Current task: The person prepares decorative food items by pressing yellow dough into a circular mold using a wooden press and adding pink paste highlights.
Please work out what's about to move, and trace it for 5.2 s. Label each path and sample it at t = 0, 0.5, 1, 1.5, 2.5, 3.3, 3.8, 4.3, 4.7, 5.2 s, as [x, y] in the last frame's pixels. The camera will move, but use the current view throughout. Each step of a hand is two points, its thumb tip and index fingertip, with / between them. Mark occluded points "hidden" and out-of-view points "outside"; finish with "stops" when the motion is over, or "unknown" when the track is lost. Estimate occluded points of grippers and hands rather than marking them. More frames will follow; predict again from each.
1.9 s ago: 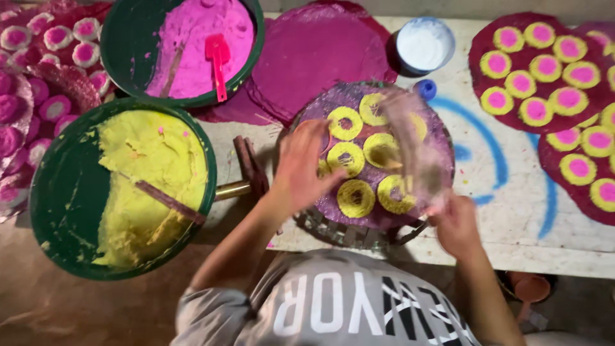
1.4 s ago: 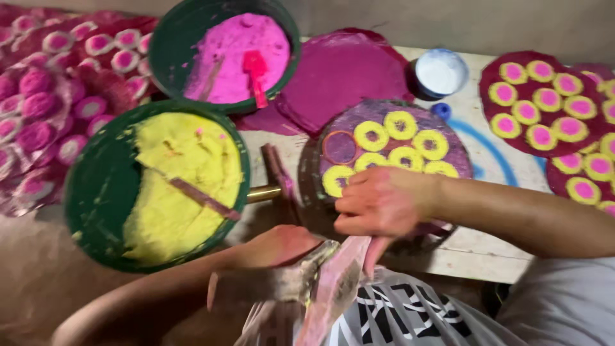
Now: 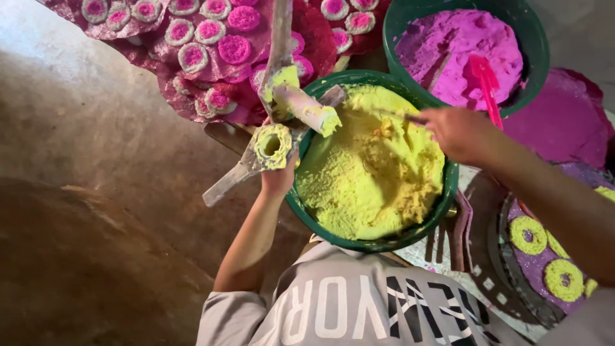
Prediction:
wooden press with brass barrel, yellow-stained: [279, 130] [289, 124] [267, 98] [340, 133] [340, 133] [306, 79] [283, 65] [512, 220] outside [609, 289]
wooden spatula stick with yellow dough: [408, 117] [413, 101] [387, 136] [429, 125] [441, 154] [359, 146] [361, 152] [341, 173] stops
left hand: [296, 146]/[282, 124] [306, 145]/[289, 115] [288, 108]/[267, 82] [349, 146]/[347, 112] [336, 143]/[338, 98] [317, 98]/[304, 72] [294, 91]/[284, 72] [437, 231]/[451, 208] [590, 345]/[606, 306] outside
right hand: [423, 130]/[415, 117] [393, 109]/[394, 110] [409, 142]/[397, 133] [382, 143]/[379, 133] [391, 159]/[392, 154] [384, 164]/[376, 137] [378, 176]/[369, 153] outside outside outside/[598, 337]

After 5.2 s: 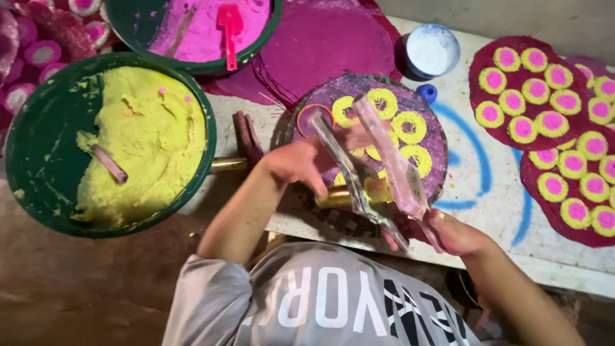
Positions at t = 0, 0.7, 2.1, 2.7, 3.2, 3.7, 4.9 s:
wooden press with brass barrel, yellow-stained: [377, 183] [328, 88] [443, 99] [540, 181] [494, 188] [482, 200] [482, 200]
wooden press with brass barrel, pink-stained: [247, 154] [247, 154] [247, 154] [247, 154] [247, 154] [260, 162] [334, 99]
thin orange ring mold: [314, 121] [314, 121] [324, 115] [292, 137] [233, 194] hidden [226, 195]
left hand: [332, 193]/[375, 132] [262, 59]/[274, 60] [341, 123]/[317, 85] [309, 167]/[283, 111] [252, 207]/[225, 180] [251, 163]/[251, 151] [285, 50]/[294, 70]
right hand: [439, 213]/[388, 228] [374, 109]/[388, 142] [483, 121]/[454, 138] [522, 219]/[511, 217] [476, 208]/[508, 218] [461, 170]/[469, 168] [366, 103]/[371, 119]

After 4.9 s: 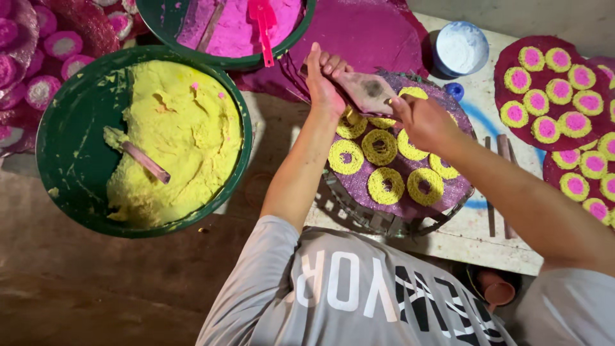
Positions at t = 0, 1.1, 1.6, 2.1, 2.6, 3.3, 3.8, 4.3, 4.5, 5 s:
wooden press with brass barrel, pink-stained: [365, 94] [407, 63] [365, 297] outside outside [12, 163] [24, 170] outside [40, 101] [65, 124]
wooden spatula stick with pink paste: [210, 27] [210, 27] [210, 27] [210, 27] outside outside outside [206, 13] [169, 80] [104, 132]
left hand: [314, 44]/[322, 64] [326, 127]/[334, 90] [374, 275]/[383, 255] [223, 291]/[235, 271] [51, 218]/[79, 198] [88, 173]/[69, 160] [98, 177]/[92, 164] [25, 122]/outside [80, 80]/[26, 45] [100, 127]/[91, 105]
right hand: [396, 99]/[398, 115] [427, 84]/[416, 102] [411, 275]/[404, 233] [289, 322]/[304, 292] [21, 59]/outside outside outside [230, 15]/[219, 4] [187, 80]/[177, 77] [139, 144]/[118, 128]

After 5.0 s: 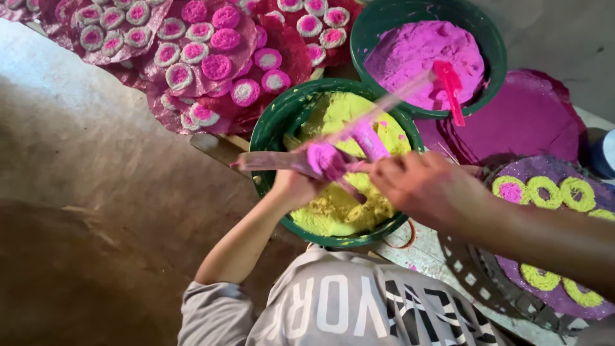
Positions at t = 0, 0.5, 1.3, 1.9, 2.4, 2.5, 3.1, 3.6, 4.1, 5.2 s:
wooden press with brass barrel, pink-stained: [332, 152] [303, 108] [333, 134] [328, 145] [304, 114] [304, 110] [278, 80] [483, 224] [563, 331] [534, 223]
wooden spatula stick with pink paste: [370, 167] [340, 160] [371, 138] [388, 161] [337, 152] [339, 162] [412, 81] [413, 114] stops
left hand: [329, 157]/[332, 140] [308, 119]/[298, 92] [334, 143]/[329, 111] [338, 162]/[335, 135] [321, 124]/[305, 106] [313, 124]/[298, 97] [293, 114]/[290, 96] [432, 250]/[438, 223] [562, 341]/[558, 319] [467, 161]/[480, 165]
right hand: [399, 185]/[383, 168] [369, 188]/[357, 163] [376, 153]/[370, 147] [361, 169]/[364, 161] [355, 180]/[345, 151] [366, 182]/[353, 156] [426, 95]/[423, 88] [539, 220]/[543, 187] outside [564, 244]/[547, 259]

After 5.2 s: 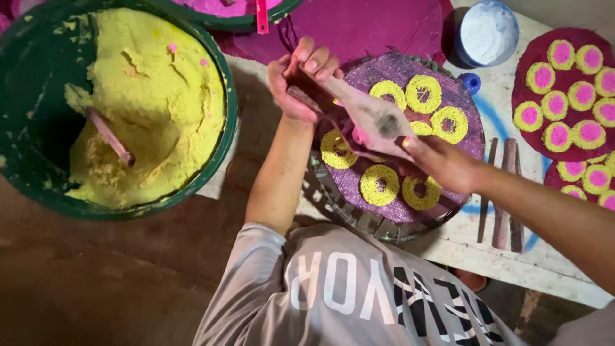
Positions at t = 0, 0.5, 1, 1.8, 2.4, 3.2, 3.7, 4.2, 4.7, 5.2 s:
wooden press with brass barrel, pink-stained: [375, 125] [399, 126] [412, 123] [433, 175] [481, 176] [481, 159] [449, 123] [481, 127] [484, 136] [487, 112]
left hand: [283, 59]/[298, 62] [316, 47]/[342, 42] [346, 45]/[362, 54] [370, 96]/[381, 104] [432, 77]/[461, 92] [451, 67]/[459, 83] [415, 41]/[423, 56] [453, 28]/[461, 49] [449, 56]/[455, 73] [457, 29]/[462, 46]
right hand: [408, 141]/[403, 156] [444, 145]/[408, 170] [444, 144]/[433, 172] [457, 198]/[442, 215] [511, 206]/[492, 225] [507, 183]/[481, 204] [474, 143]/[462, 167] [504, 156]/[485, 188] [507, 156]/[497, 188] [509, 133]/[496, 155]

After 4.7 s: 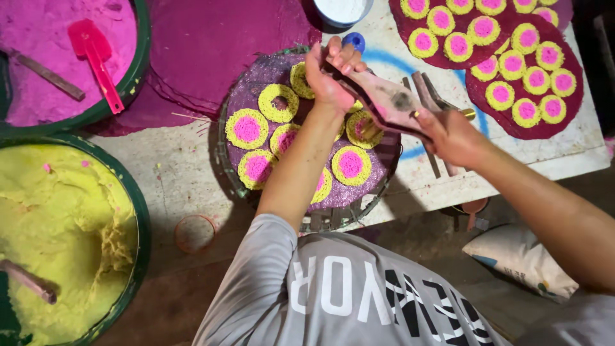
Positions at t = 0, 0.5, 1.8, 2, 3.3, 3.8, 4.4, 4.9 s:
wooden press with brass barrel, pink-stained: [389, 103] [379, 80] [311, 60] [302, 68] outside outside outside outside
wooden spatula stick with pink paste: [48, 76] [48, 76] [48, 76] [48, 76] [48, 76] outside [7, 54] [14, 136]
left hand: [317, 42]/[331, 56] [307, 15]/[321, 29] outside/[251, 11] [192, 5]/[230, 12] [17, 330]/[30, 284] outside outside outside
right hand: [419, 112]/[428, 142] [409, 92]/[412, 113] [340, 68]/[347, 88] [340, 76]/[345, 102] outside outside [3, 62]/outside [10, 140]/[13, 126]

